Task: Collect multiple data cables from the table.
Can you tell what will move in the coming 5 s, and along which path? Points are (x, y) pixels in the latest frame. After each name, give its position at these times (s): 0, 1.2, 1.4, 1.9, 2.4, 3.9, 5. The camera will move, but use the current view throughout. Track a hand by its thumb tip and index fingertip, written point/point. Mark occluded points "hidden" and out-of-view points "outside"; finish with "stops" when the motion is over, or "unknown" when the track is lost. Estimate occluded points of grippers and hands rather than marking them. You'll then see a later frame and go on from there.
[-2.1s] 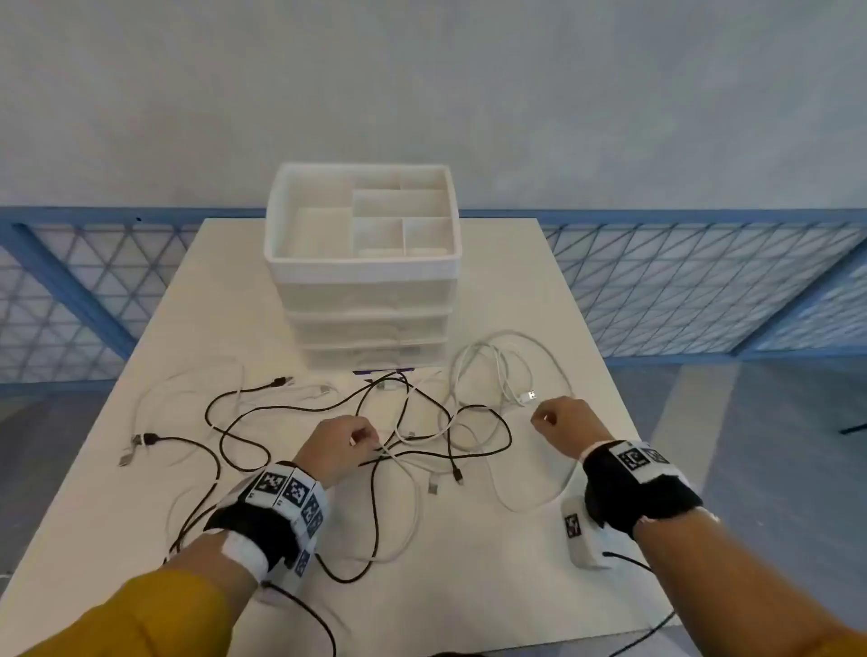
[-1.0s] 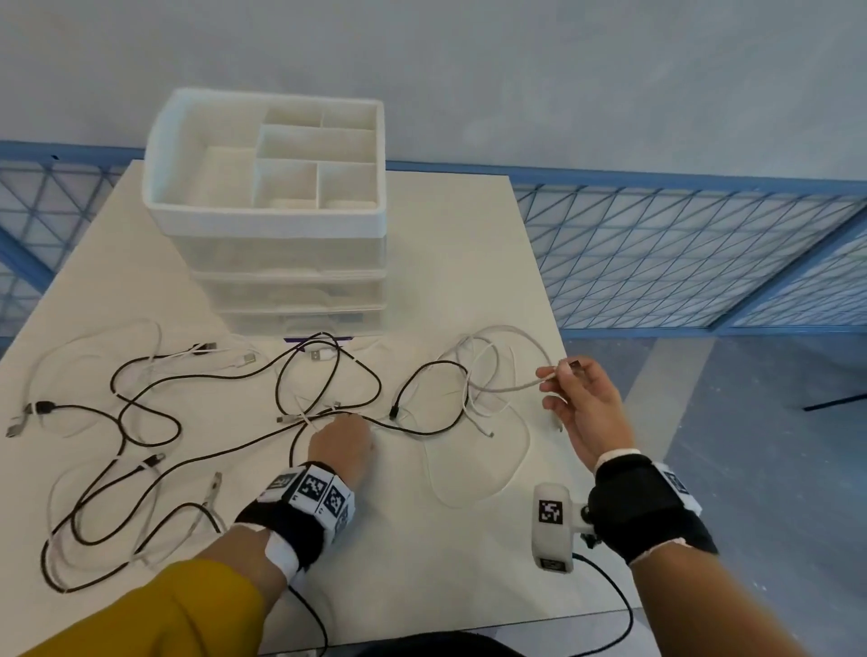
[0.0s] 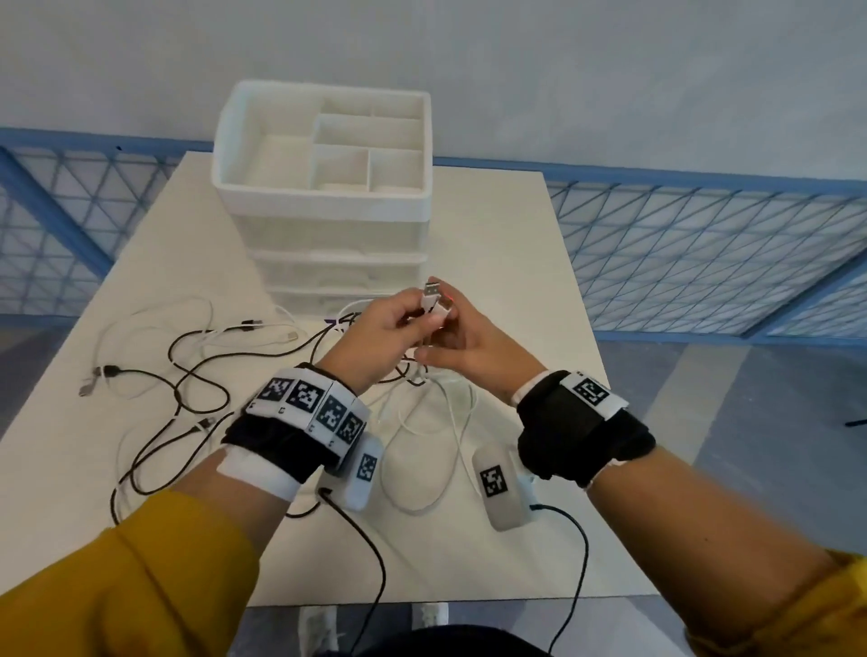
bunch of black and white data cables: (413, 366) (313, 387) (312, 389) (303, 385) (293, 382) (297, 346) (340, 388)
left hand: (443, 316)/(459, 313) (178, 445)/(194, 427) (172, 440)/(170, 437) (94, 386)/(89, 371) (133, 376)/(135, 407) (304, 289)/(317, 280) (246, 344)/(243, 337)
right hand: (419, 356)/(422, 286) (304, 399)/(306, 421) (300, 400)/(304, 419) (298, 401)/(298, 423) (291, 398)/(297, 420) (306, 298)/(290, 310) (400, 339)/(414, 368)

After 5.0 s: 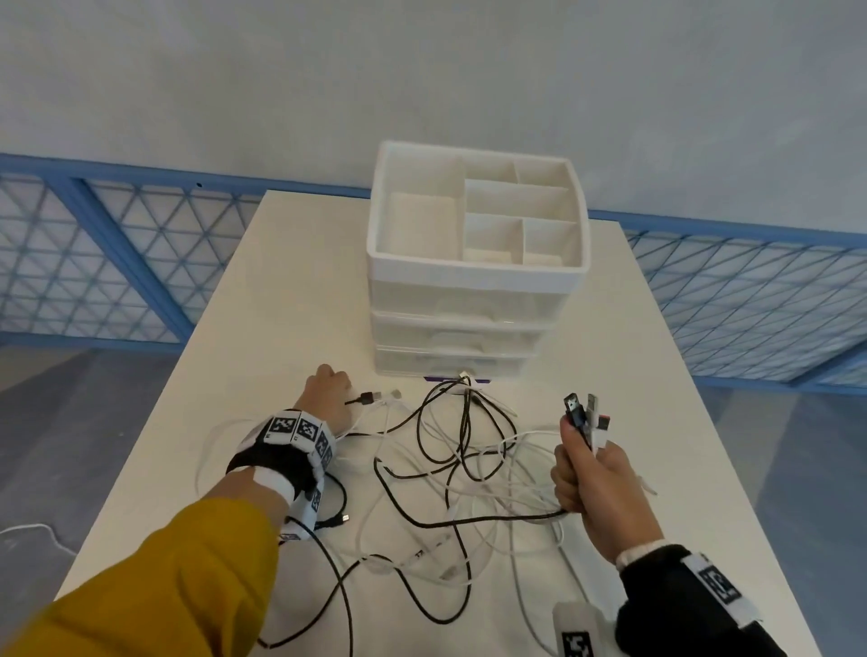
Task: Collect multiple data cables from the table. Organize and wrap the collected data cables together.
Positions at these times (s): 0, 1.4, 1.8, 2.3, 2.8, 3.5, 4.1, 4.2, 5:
bunch of black and white data cables: (474, 467) (471, 453) (446, 428) (452, 450) (474, 444) (510, 428) (573, 370) (637, 429) (597, 382)
left hand: (349, 403)/(341, 393) (497, 363)/(478, 341) (398, 330)/(414, 378) (392, 331)/(382, 385) (505, 346)/(493, 361) (603, 338)/(524, 265) (501, 398)/(464, 360) (527, 454)/(493, 336) (605, 390)/(597, 391)
right hand: (558, 423)/(586, 462) (451, 408)/(435, 367) (467, 399)/(451, 383) (518, 409)/(516, 413) (479, 413)/(472, 423) (499, 341)/(466, 307) outside outside (579, 379)/(596, 373)

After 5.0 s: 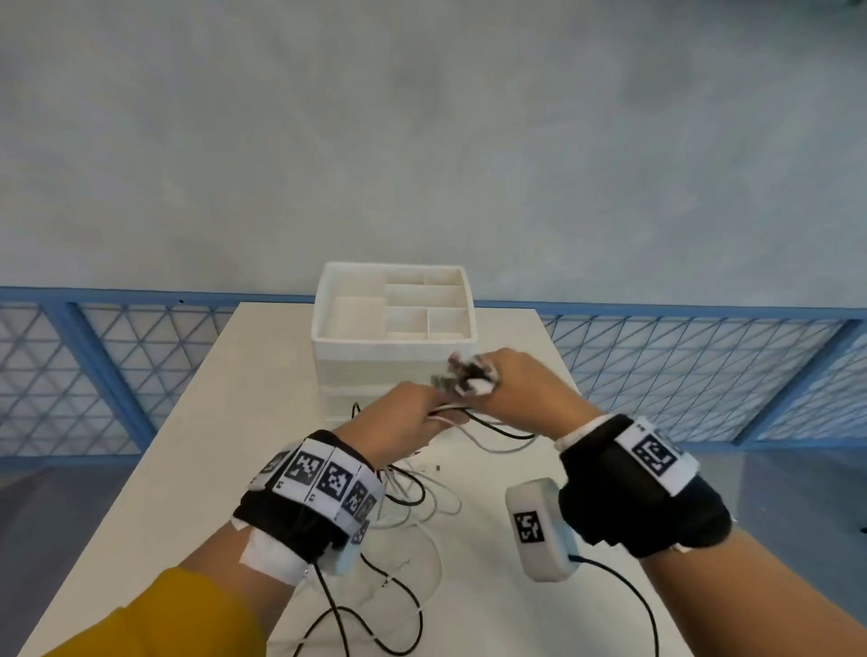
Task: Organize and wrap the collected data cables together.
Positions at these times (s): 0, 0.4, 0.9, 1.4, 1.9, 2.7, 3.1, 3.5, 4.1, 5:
bunch of black and white data cables: (458, 406) (444, 375) (486, 360) (489, 379) (493, 380) (501, 390) (527, 361) (593, 314) (574, 312) (549, 382)
left hand: (466, 413)/(466, 417) (407, 407)/(414, 403) (469, 436)/(434, 331) (465, 370)/(455, 385) (457, 369)/(451, 383) (493, 344)/(491, 369) (513, 418)/(514, 377) (496, 418)/(495, 423) (506, 453)/(499, 371) (475, 384)/(460, 410)
right hand: (437, 401)/(457, 400) (485, 373)/(497, 381) (491, 361)/(510, 389) (517, 396)/(519, 410) (478, 390)/(488, 399) (463, 380)/(465, 354) (495, 328)/(496, 359) (568, 272)/(578, 296) (527, 284)/(566, 310) (510, 402)/(523, 384)

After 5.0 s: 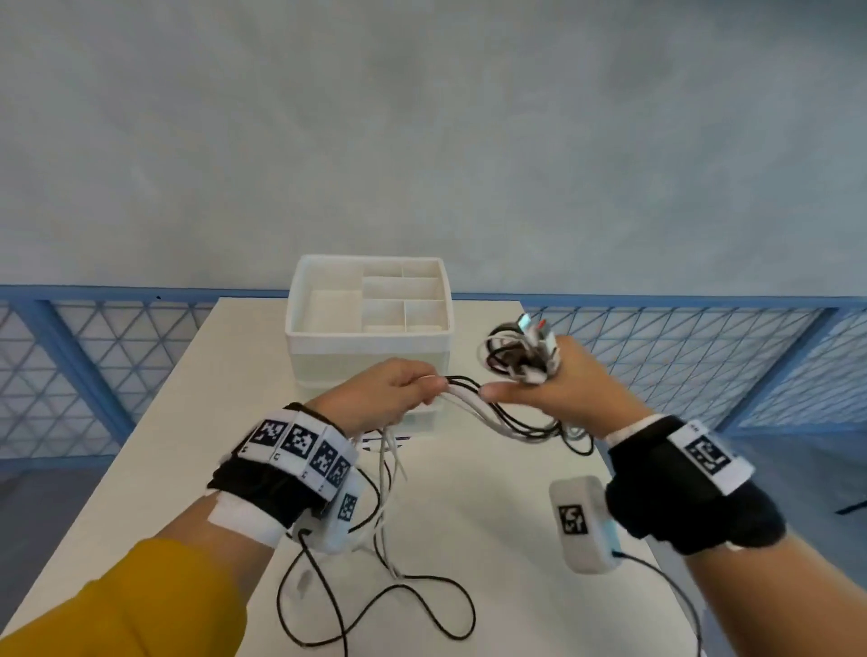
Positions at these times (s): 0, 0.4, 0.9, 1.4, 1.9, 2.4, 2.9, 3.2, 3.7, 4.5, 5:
bunch of black and white data cables: (519, 373) (489, 384) (527, 346) (549, 321) (548, 313) (511, 348) (502, 331) (596, 285) (553, 310) (523, 379) (506, 364)
left hand: (446, 375)/(431, 402) (453, 406)/(453, 399) (431, 422)/(411, 362) (405, 418)/(403, 428) (471, 334)/(478, 345) (496, 352)/(511, 377) (480, 365)/(489, 360) (407, 403)/(406, 406) (525, 432)/(515, 393) (458, 368)/(459, 383) (464, 353)/(465, 351)
right hand: (478, 393)/(492, 375) (445, 401)/(443, 380) (483, 331)/(487, 343) (505, 303)/(509, 317) (502, 301)/(514, 314) (460, 344)/(465, 331) (461, 337)/(456, 312) (554, 266)/(576, 287) (497, 305)/(532, 324) (479, 393)/(475, 379) (460, 380)/(459, 347)

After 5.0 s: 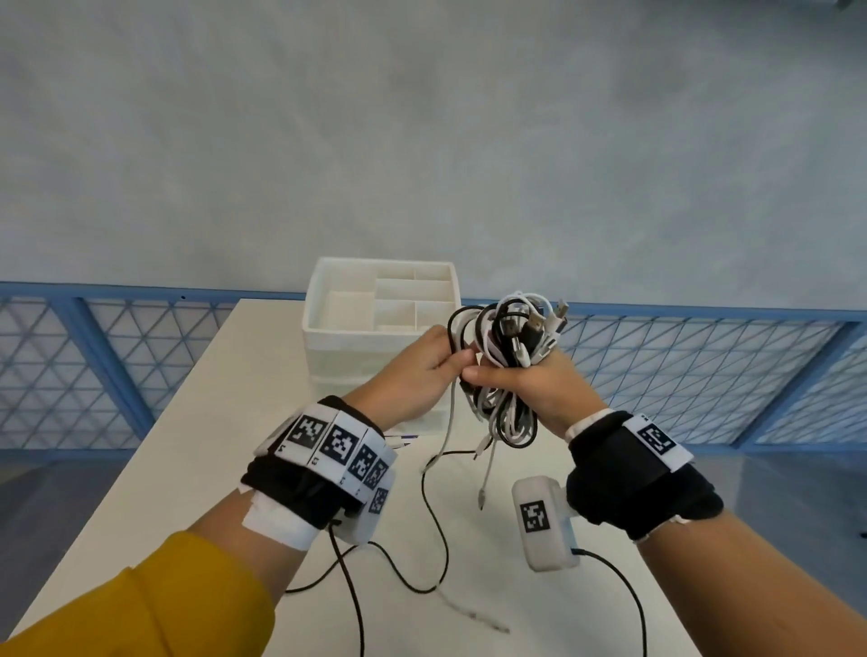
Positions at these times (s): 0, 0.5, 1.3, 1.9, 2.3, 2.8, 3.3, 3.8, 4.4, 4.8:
bunch of black and white data cables: (508, 359) (509, 348) (527, 359) (519, 361) (478, 382) (504, 349) (506, 378) (524, 355) (495, 357) (510, 346)
left hand: (469, 349)/(471, 348) (503, 333)/(519, 321) (481, 339)/(471, 365) (427, 301)/(413, 331) (434, 298)/(414, 324) (481, 463)/(491, 439) (451, 377)/(450, 377) (442, 339)/(452, 361) (456, 308)/(477, 277) (444, 347)/(472, 340)
right hand: (464, 372)/(464, 341) (467, 362)/(459, 336) (475, 384)/(477, 352) (468, 380)/(467, 352) (430, 391)/(438, 359) (459, 362)/(465, 348) (457, 410)/(456, 367) (472, 371)/(483, 342) (454, 372)/(439, 342) (466, 354)/(470, 332)

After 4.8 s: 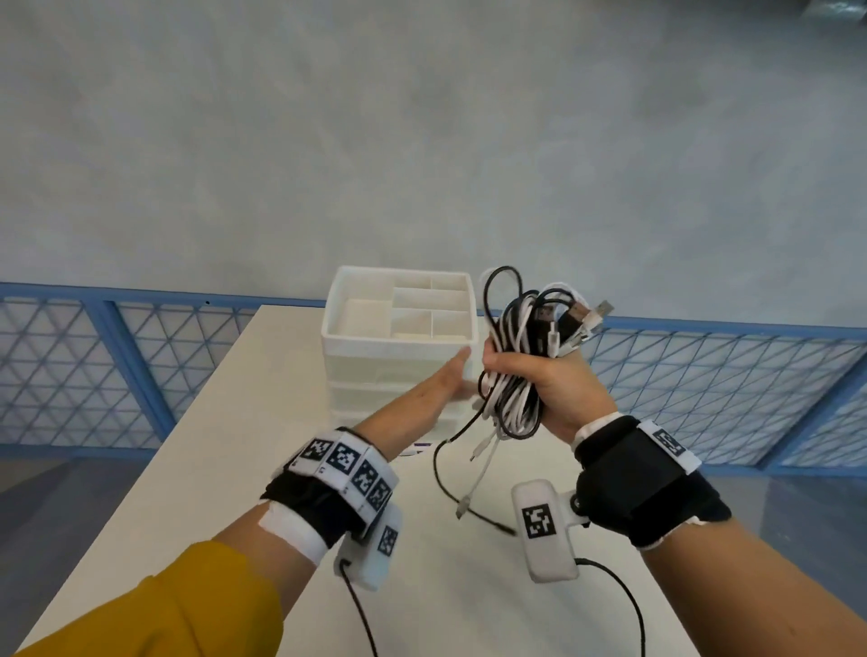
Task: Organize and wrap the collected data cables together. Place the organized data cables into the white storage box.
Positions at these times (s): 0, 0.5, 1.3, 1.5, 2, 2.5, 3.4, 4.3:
bunch of black and white data cables: (526, 355) (554, 346) (499, 388) (493, 391) (487, 376) (472, 342) (389, 378) (406, 383)
translucent plastic top drawer: (397, 371) (397, 371) (397, 371) (397, 371) (397, 371) (392, 371) (388, 395) (388, 395)
left hand: (460, 354)/(487, 349) (408, 400)/(419, 444) (446, 406)/(444, 394) (437, 394)/(439, 382) (453, 417)/(455, 402) (392, 396)/(394, 376) (391, 408)/(395, 374) (397, 432)/(386, 374)
right hand: (482, 362)/(486, 341) (511, 357)/(517, 336) (462, 411)/(468, 389) (455, 405)/(459, 382) (450, 381)/(456, 367) (441, 361)/(445, 332) (380, 392)/(374, 387) (398, 414)/(394, 389)

